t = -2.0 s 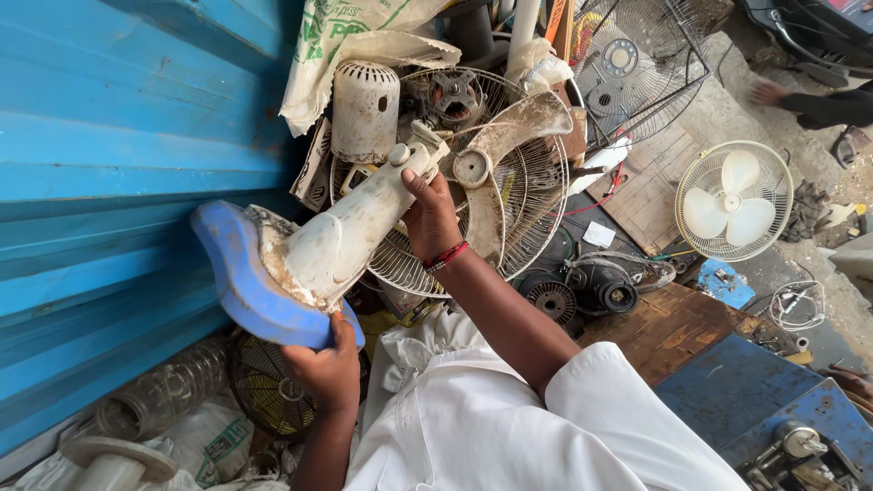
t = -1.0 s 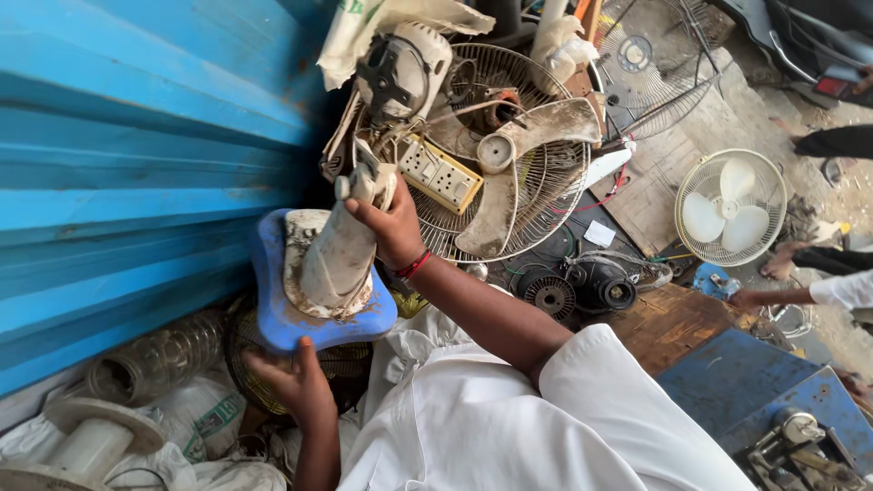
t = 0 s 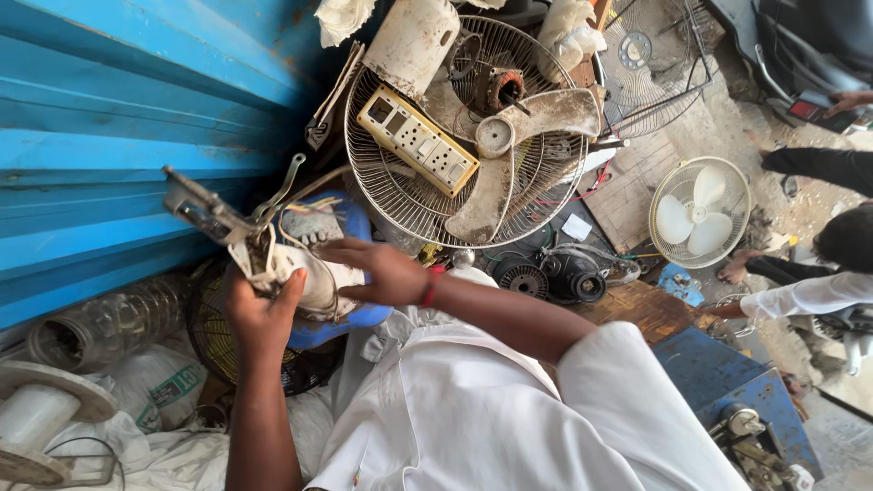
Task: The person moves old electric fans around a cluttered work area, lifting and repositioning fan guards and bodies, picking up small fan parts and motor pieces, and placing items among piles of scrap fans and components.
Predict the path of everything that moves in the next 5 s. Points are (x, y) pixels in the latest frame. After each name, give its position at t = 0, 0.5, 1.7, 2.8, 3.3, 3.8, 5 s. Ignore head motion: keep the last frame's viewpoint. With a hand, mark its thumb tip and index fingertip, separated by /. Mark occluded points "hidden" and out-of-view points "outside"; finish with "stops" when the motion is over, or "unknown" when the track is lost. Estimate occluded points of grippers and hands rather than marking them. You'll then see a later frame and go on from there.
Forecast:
white fan stand with blue base: (303, 270) (282, 298) (257, 340) (290, 330) (301, 316) (286, 330) (228, 338)
motor stator with copper windings: (502, 90) (502, 84) (545, 50) (589, 47) (518, 77) (490, 131) (541, 169)
left hand: (302, 273)/(270, 252) (279, 314)/(242, 298) (226, 368)/(177, 355) (283, 350)/(251, 331) (307, 331)/(282, 317) (296, 326)/(269, 314) (231, 367)/(193, 375)
right hand: (347, 298)/(325, 255) (482, 77)/(521, 42) (564, 15)/(553, 27) (608, 0)/(603, 15) (563, 49)/(531, 50) (548, 91)/(505, 92) (597, 141)/(560, 138)

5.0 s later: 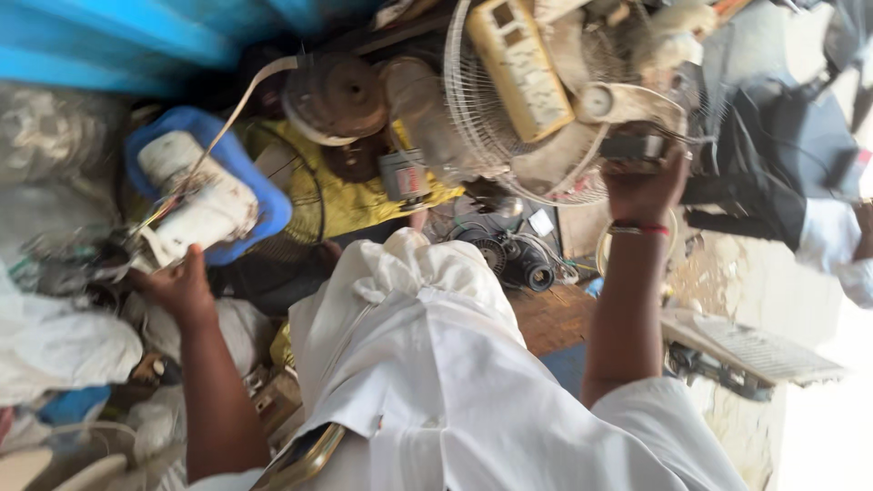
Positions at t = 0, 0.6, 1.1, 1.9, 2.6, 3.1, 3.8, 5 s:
motor stator with copper windings: (636, 147) (644, 174) (632, 248) (619, 281) (620, 284) (639, 266) (630, 276) (557, 154)
motor rotor with shaft: hidden hidden (628, 12) (620, 16) (613, 19) outside outside (482, 207)
left hand: (193, 242)/(132, 237) (377, 200)/(370, 188) (602, 44)/(601, 22) (580, 8)/(575, 4) (589, 37)/(585, 13) (591, 21)/outside (655, 11)/outside (476, 233)/(467, 198)
right hand: (684, 142)/(650, 127) (681, 175)/(661, 157) (663, 255)/(650, 234) (647, 293)/(636, 270) (645, 298)/(637, 275) (668, 282)/(654, 254) (657, 291)/(646, 264) (584, 169)/(566, 152)

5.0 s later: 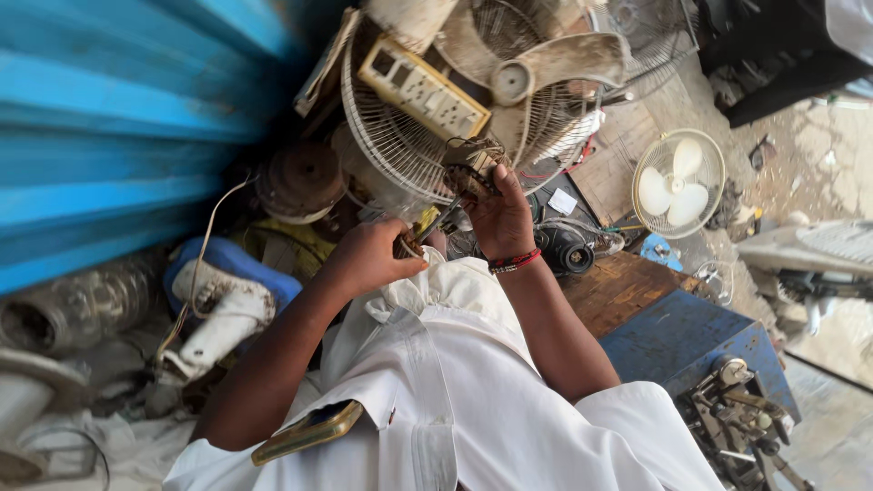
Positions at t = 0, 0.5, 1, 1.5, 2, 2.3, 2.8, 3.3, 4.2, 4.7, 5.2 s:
motor stator with copper windings: (473, 164) (367, 225) (349, 231) (352, 238) (351, 249) (356, 247) (339, 257) (316, 278) (314, 291) (341, 262) (326, 252)
motor rotor with shaft: (409, 244) (354, 244) (336, 249) (342, 261) (343, 258) (343, 262) (331, 279) (315, 297) (322, 305) (344, 276) hidden
left hand: (424, 266)/(409, 235) (384, 256)/(338, 222) (362, 259)/(317, 232) (366, 276)/(324, 241) (351, 263)/(338, 245) (354, 261)/(340, 246) (351, 296)/(314, 282) (336, 308)/(299, 298) (339, 306)/(321, 321) (266, 362)/(260, 356) (313, 351)/(319, 339)
right hand: (502, 168)/(485, 156) (390, 221)/(382, 193) (365, 228)/(348, 215) (371, 235)/(352, 224) (366, 249)/(350, 231) (372, 244)/(357, 235) (354, 252)/(337, 244) (332, 276)/(315, 260) (336, 289)/(323, 276) (340, 263)/(343, 241) (315, 246)/(323, 224)

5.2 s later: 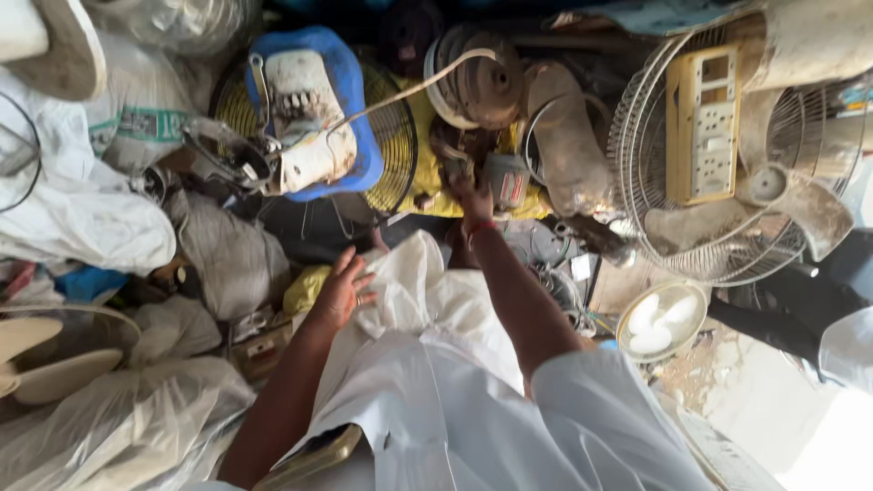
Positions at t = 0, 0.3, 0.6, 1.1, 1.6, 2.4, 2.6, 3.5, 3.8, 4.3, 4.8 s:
motor stator with copper windings: (461, 177) (452, 200) (456, 204) (442, 185) (441, 197) (443, 190) (449, 194) (471, 195) (471, 195) (471, 195) hidden
white wire fan guard: (737, 150) (737, 150) (737, 150) (737, 150) (737, 150) (737, 150) (737, 150) (737, 150) (739, 159) (747, 159) (746, 176)
dirty three-blade fan propeller: (767, 183) (767, 183) (767, 183) (767, 183) (767, 183) (767, 183) (767, 183) (767, 183) (760, 189) (772, 190) (774, 213)
yellow and white switchboard: (704, 127) (704, 127) (704, 127) (704, 127) (704, 127) (704, 127) (704, 127) (704, 127) (703, 135) (715, 135) (716, 153)
white plastic motor cover: (816, 44) (816, 44) (816, 44) (816, 44) (816, 44) (816, 44) (816, 44) (816, 44) (814, 54) (835, 50) (840, 71)
left hand: (362, 250)/(360, 237) (390, 223)/(384, 216) (383, 245)/(371, 226) (330, 295)/(329, 280) (328, 284)/(323, 267) (340, 274)/(334, 257) (348, 267)/(342, 251) (609, 124)/(595, 101) (615, 116)/(608, 92) (629, 102)/(623, 93) (638, 115)/(634, 97)
right hand: (453, 162)/(466, 145) (441, 189)/(456, 177) (441, 198)/(450, 184) (423, 194)/(463, 159) (433, 216)/(461, 178) (441, 178)/(453, 164) (442, 194)/(455, 180) (756, 287)/(747, 281) (744, 256)/(739, 258) (751, 255)/(742, 260) (758, 281)/(748, 281)

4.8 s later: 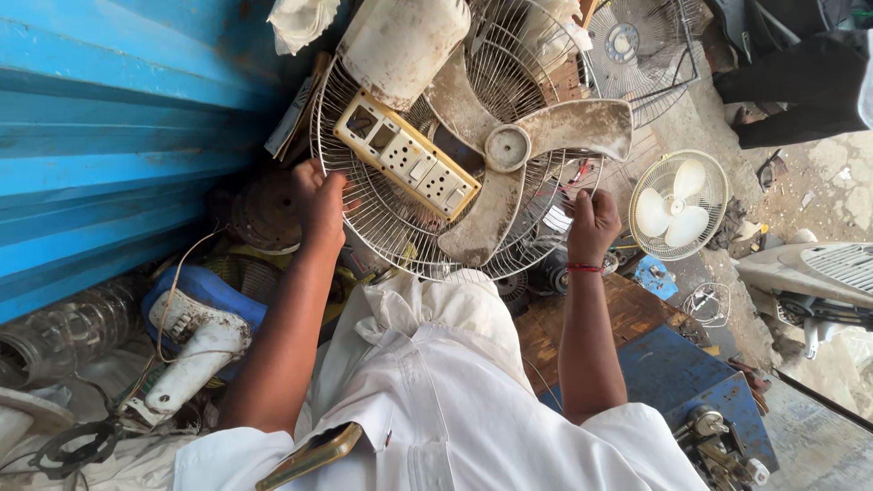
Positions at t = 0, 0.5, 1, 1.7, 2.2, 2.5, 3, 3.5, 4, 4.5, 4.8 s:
white wire fan guard: (457, 143) (467, 169) (331, 242) (229, 286) (229, 278) (237, 269) (248, 253) (343, 247) (336, 248) (322, 246) (264, 269)
wire fan guard with round hub plate: hidden (438, 144) (438, 144) (438, 144) (441, 149) (441, 150) (479, 169) (385, 206) (353, 232) (329, 241) (274, 267)
dirty three-blade fan propeller: (507, 147) (520, 179) (389, 237) (261, 266) (255, 258) (267, 250) (280, 238) (385, 236) (386, 242) (357, 234) (290, 255)
yellow and white switchboard: (406, 157) (409, 202) (295, 293) (200, 352) (201, 348) (206, 337) (215, 321) (277, 299) (289, 299) (272, 307) (232, 341)
white plastic motor cover: (404, 46) (401, 67) (217, 180) (70, 296) (63, 294) (67, 274) (75, 247) (174, 167) (207, 172) (188, 205) (114, 275)
dark metal motor end bracket: hidden hidden (278, 105) (113, 199) (104, 192) (114, 176) (129, 150) (259, 93) (274, 120) (237, 137) (152, 188)
left hand: (344, 172)/(334, 161) (343, 224)/(338, 191) (237, 338)/(228, 305) (172, 413)/(167, 376) (172, 409)/(170, 374) (175, 397)/(173, 364) (181, 380)/(176, 350) (220, 349)/(215, 314) (234, 342)/(226, 312) (202, 334)/(195, 324) (200, 373)/(199, 347)
right hand: (584, 186)/(579, 191) (609, 217)/(607, 218) (495, 237)/(493, 240) (532, 208)/(550, 209) (518, 206)/(510, 206) (527, 207)/(523, 200) (571, 246)/(569, 229) (504, 279)/(495, 264) (480, 285)/(472, 268) (456, 285)/(446, 272) (405, 283)/(396, 270)

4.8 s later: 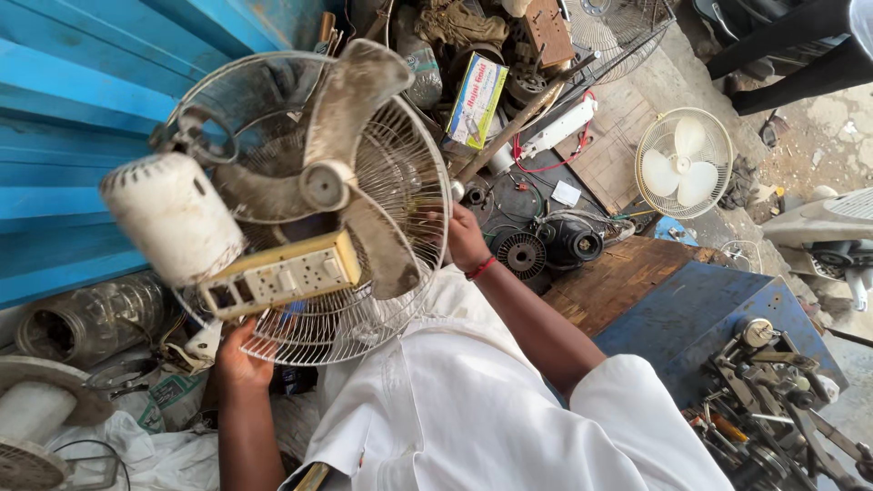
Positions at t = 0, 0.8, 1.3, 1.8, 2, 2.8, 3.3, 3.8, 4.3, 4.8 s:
white wire fan guard: (303, 207) (253, 242) (258, 244) (271, 241) (271, 238) (272, 236) (279, 224) (267, 221) (251, 231) (276, 188)
wire fan guard with round hub plate: (311, 211) (265, 246) (269, 248) (283, 245) (282, 243) (281, 241) (287, 229) (278, 229) (269, 237) (291, 210)
dirty three-blade fan propeller: (326, 187) (262, 218) (267, 217) (282, 215) (280, 213) (278, 212) (284, 197) (276, 194) (258, 201) (297, 171)
yellow and white switchboard: (280, 276) (256, 311) (263, 304) (272, 298) (273, 296) (276, 295) (280, 282) (270, 282) (255, 299) (270, 277)
white plastic motor cover: (173, 218) (144, 286) (157, 281) (169, 268) (170, 267) (174, 267) (179, 256) (166, 252) (144, 271) (160, 226)
dark metal motor end bracket: (205, 135) (155, 209) (169, 209) (186, 199) (187, 199) (188, 200) (189, 186) (179, 179) (153, 193) (171, 131)
Rajni Gold cardboard box: (476, 101) (476, 101) (476, 75) (481, 85) (512, 73) (474, 72) stops
small cream plastic fan part: hidden hidden hidden hidden hidden hidden (526, 14) (628, 34) (601, 117) (598, 179)
left hand: (249, 323)/(246, 302) (249, 368)/(238, 341) (253, 354)/(246, 330) (258, 344)/(254, 324) (260, 342)/(254, 322) (266, 340)/(268, 323) (277, 323)/(263, 316) (262, 325)/(264, 313) (243, 349)/(251, 328) (247, 327)/(243, 296)
right hand: (432, 214)/(422, 206) (386, 216)/(377, 210) (456, 116)/(497, 82) (480, 99)/(523, 74) (508, 94)/(538, 69) (508, 28)/(513, 29) (530, 12)/outside (639, 49)/(632, 29) (638, 111)/(609, 83) (627, 166)/(603, 147)

